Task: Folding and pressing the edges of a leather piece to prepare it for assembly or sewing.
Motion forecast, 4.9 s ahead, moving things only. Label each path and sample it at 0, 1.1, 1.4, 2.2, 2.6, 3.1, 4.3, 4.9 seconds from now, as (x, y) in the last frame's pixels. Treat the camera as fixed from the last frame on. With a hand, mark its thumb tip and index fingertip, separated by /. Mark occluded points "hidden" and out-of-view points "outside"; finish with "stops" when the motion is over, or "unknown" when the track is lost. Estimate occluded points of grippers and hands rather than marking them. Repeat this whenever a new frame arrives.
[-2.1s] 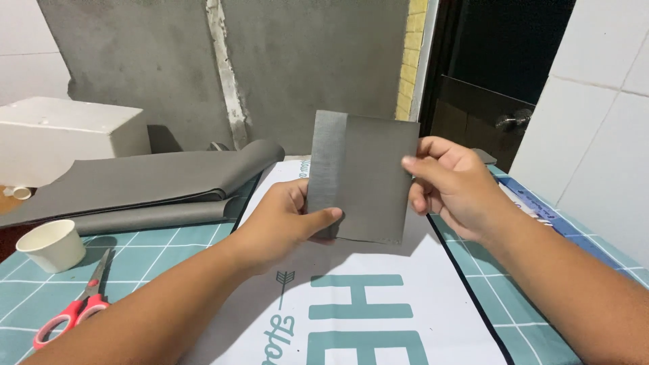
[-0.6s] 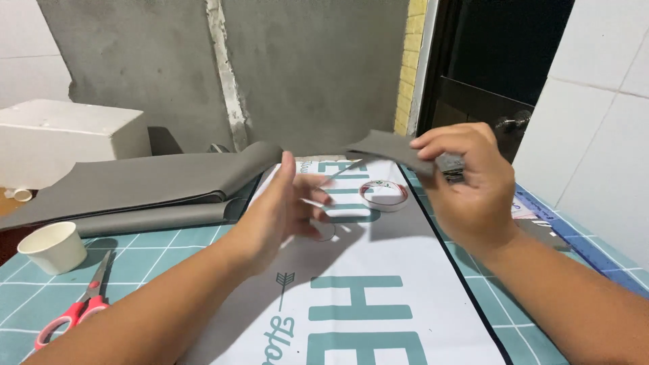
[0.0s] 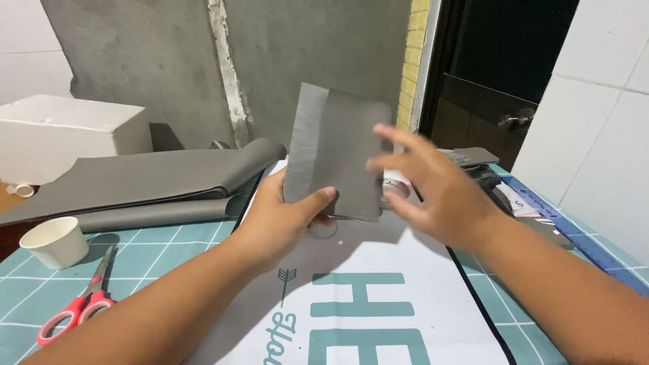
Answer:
folded gray leather piece: (338, 154) (286, 138) (309, 144) (315, 152) (314, 152) (315, 155) (350, 197) (303, 152)
left hand: (331, 189)/(331, 184) (291, 171)/(290, 166) (308, 178)/(312, 175) (315, 182)/(316, 176) (315, 183)/(316, 178) (316, 184)/(318, 178) (374, 227)/(373, 195) (331, 193)/(315, 175)
right hand: (388, 196)/(370, 168) (448, 194)/(471, 203) (474, 191)/(474, 199) (477, 202)/(483, 212) (469, 186)/(477, 198) (466, 193)/(466, 177) (392, 231)/(394, 226) (367, 215)/(370, 222)

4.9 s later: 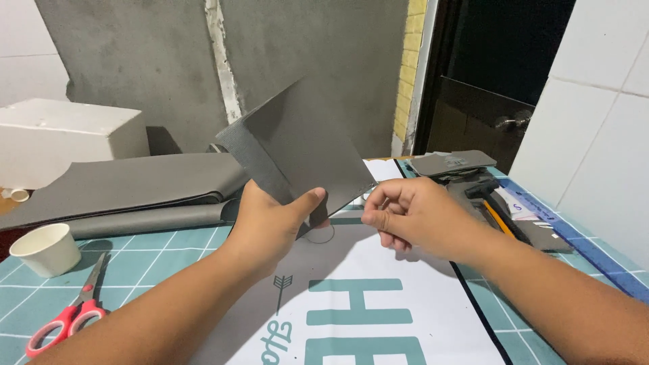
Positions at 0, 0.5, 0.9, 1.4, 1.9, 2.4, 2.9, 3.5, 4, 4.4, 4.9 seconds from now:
folded gray leather piece: (298, 154) (299, 159) (295, 154) (295, 151) (296, 149) (295, 146) (298, 146) (310, 166) (322, 167) (330, 171) (335, 176)
left hand: (327, 196)/(311, 178) (334, 195)/(309, 180) (330, 194)/(305, 183) (344, 189)/(300, 182) (338, 189)/(295, 182) (338, 188)/(293, 182) (333, 194)/(288, 186) (345, 196)/(311, 184) (342, 202)/(317, 185) (344, 212)/(329, 193) (347, 219)/(338, 204)
right hand: (363, 218)/(366, 225) (363, 226)/(360, 229) (362, 222)/(357, 228) (363, 221)/(358, 225) (363, 220)/(358, 225) (364, 216)/(359, 221) (364, 214)/(358, 219) (361, 211)/(358, 216) (362, 228)/(361, 232) (370, 238)/(362, 240) (387, 239)/(369, 244)

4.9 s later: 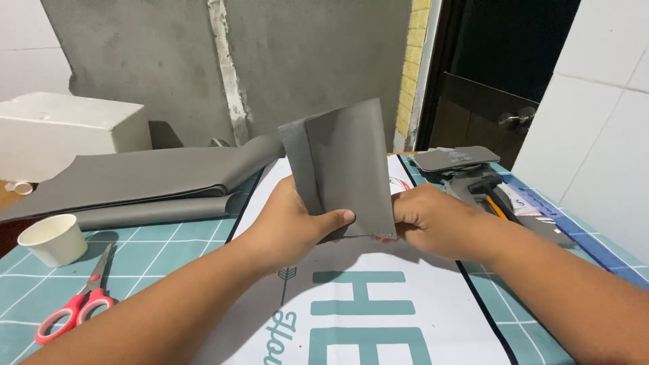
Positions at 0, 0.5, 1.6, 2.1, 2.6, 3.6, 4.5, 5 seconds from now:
folded gray leather piece: (340, 170) (309, 153) (327, 166) (321, 165) (328, 167) (323, 163) (351, 178) (343, 195)
left hand: (352, 213)/(342, 198) (344, 191)/(307, 173) (350, 211)/(331, 188) (340, 202)/(320, 185) (353, 212)/(334, 192) (350, 206)/(326, 183) (372, 239)/(352, 146) (332, 191)/(336, 183)
right hand: (390, 233)/(372, 238) (373, 217)/(367, 218) (372, 214)/(375, 217) (376, 218)/(377, 210) (380, 213)/(382, 217) (376, 207)/(376, 211) (387, 190)/(398, 193) (383, 188)/(374, 215)

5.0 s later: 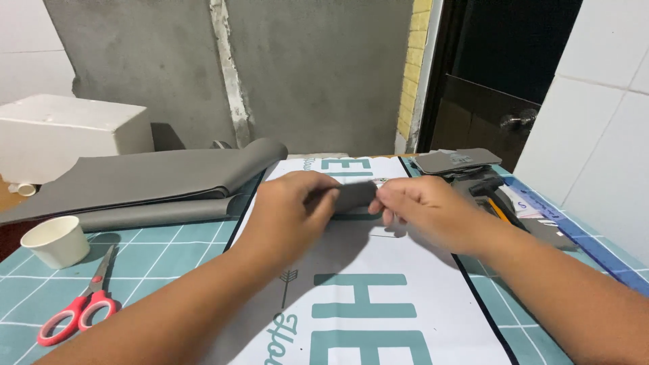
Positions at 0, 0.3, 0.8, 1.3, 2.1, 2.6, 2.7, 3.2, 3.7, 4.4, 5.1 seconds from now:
folded gray leather piece: (343, 198) (333, 194) (334, 195) (337, 199) (344, 210) (345, 214) (345, 215) (348, 214) (347, 214) (348, 218) (347, 219)
thin metal needle: (384, 236) (384, 236) (384, 236) (387, 238) hidden hidden hidden (365, 207) (363, 205) (364, 208) hidden
left hand: (332, 194)/(336, 185) (320, 189)/(325, 188) (325, 196)/(327, 192) (327, 197)/(327, 190) (341, 198)/(344, 199) (342, 202)/(351, 204) (340, 205)/(352, 210) (346, 201)/(361, 203) (349, 201)/(364, 202) (350, 205)/(363, 199) (344, 200)/(357, 203)
right hand: (382, 191)/(373, 217) (392, 242)/(391, 241) (394, 231)/(398, 246) (398, 233)/(406, 247) (382, 202)/(373, 184) (374, 198)/(371, 197) (371, 201)/(370, 200) (369, 210)/(370, 207) (369, 208)/(372, 207) (368, 213)/(370, 212) (368, 213)/(369, 212)

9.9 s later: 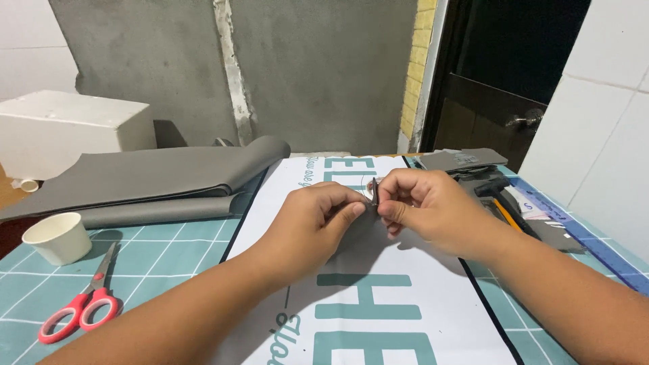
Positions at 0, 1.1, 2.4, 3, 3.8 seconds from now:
right hand: (374, 206)/(380, 212) (385, 200)/(372, 193) (376, 209)/(382, 206) (385, 215)/(384, 204) (378, 211)/(376, 202)

